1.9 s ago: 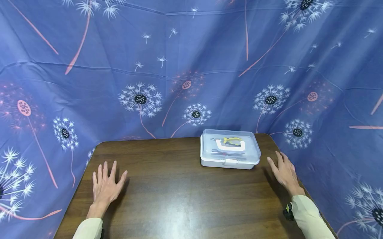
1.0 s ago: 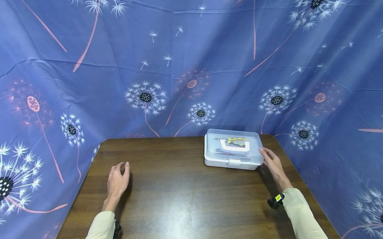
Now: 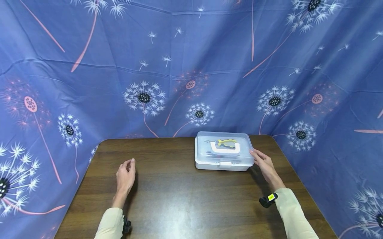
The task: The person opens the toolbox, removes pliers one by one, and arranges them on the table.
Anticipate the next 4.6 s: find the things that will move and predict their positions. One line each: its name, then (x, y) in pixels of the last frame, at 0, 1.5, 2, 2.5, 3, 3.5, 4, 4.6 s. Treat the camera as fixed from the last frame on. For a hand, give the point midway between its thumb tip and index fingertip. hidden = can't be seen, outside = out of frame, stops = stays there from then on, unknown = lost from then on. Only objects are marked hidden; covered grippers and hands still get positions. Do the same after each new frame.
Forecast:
white toolbox with clear lid: (224, 151) (202, 156) (194, 156) (192, 157) (191, 161) (191, 165) (191, 172) (192, 176)
left hand: (134, 161) (165, 155) (169, 154) (167, 155) (165, 159) (164, 165) (163, 171) (162, 175)
right hand: (257, 150) (233, 153) (225, 153) (222, 154) (222, 159) (223, 164) (225, 171) (231, 177)

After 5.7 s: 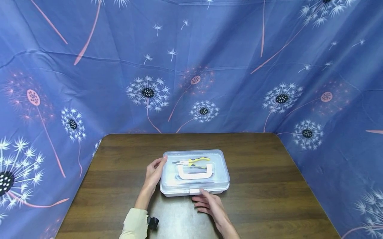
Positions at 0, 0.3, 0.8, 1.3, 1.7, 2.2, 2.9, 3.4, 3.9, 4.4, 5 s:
white toolbox with clear lid: (194, 173) (195, 173) (195, 173) (195, 173) (195, 173) (195, 173) (195, 174) (195, 172) (195, 170) (194, 165) (194, 164)
right hand: (201, 195) (201, 194) (201, 201) (203, 208) (204, 202) (224, 196) (229, 185) (231, 173) (232, 158) (231, 137) (226, 137)

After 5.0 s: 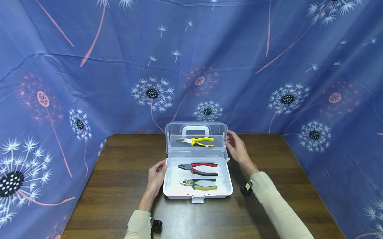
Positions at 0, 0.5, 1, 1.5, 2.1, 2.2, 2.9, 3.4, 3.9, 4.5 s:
yellow and black needle-nose pliers: (197, 141) (197, 141) (197, 141) (197, 141) (197, 141) (197, 141) (194, 127) (191, 128) (192, 127) (208, 123)
right hand: (230, 138) (225, 137) (223, 142) (227, 132) (210, 124) (207, 126) (197, 130) (195, 131) (197, 131) (211, 125)

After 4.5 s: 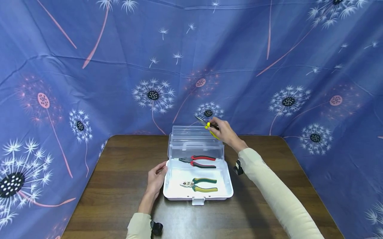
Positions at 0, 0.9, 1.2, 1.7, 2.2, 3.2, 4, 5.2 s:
yellow and black needle-nose pliers: (209, 126) (233, 138) (237, 145) (241, 161) (242, 168) (243, 170) stops
right hand: (212, 127) (236, 137) (242, 145) (246, 160) (246, 167) (249, 166) (229, 153) (197, 160)

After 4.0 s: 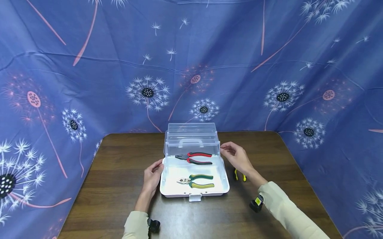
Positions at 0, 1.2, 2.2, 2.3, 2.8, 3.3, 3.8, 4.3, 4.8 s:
red and black pliers: (193, 158) (192, 158) (191, 155) (193, 152) (210, 149) (227, 149) (242, 154) (252, 161) (252, 163)
right hand: (225, 150) (193, 158) (189, 158) (191, 155) (209, 146) (228, 145) (244, 150) (255, 155) (255, 158)

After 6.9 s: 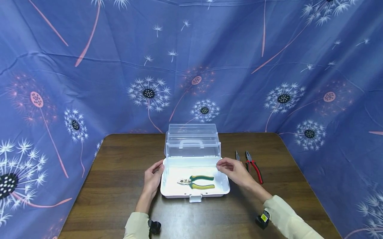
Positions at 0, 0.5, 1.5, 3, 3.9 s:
green and yellow pliers: (196, 182) (196, 182) (193, 184) (229, 161) (259, 161)
right hand: (221, 169) (206, 180) (194, 188) (231, 158) (263, 155)

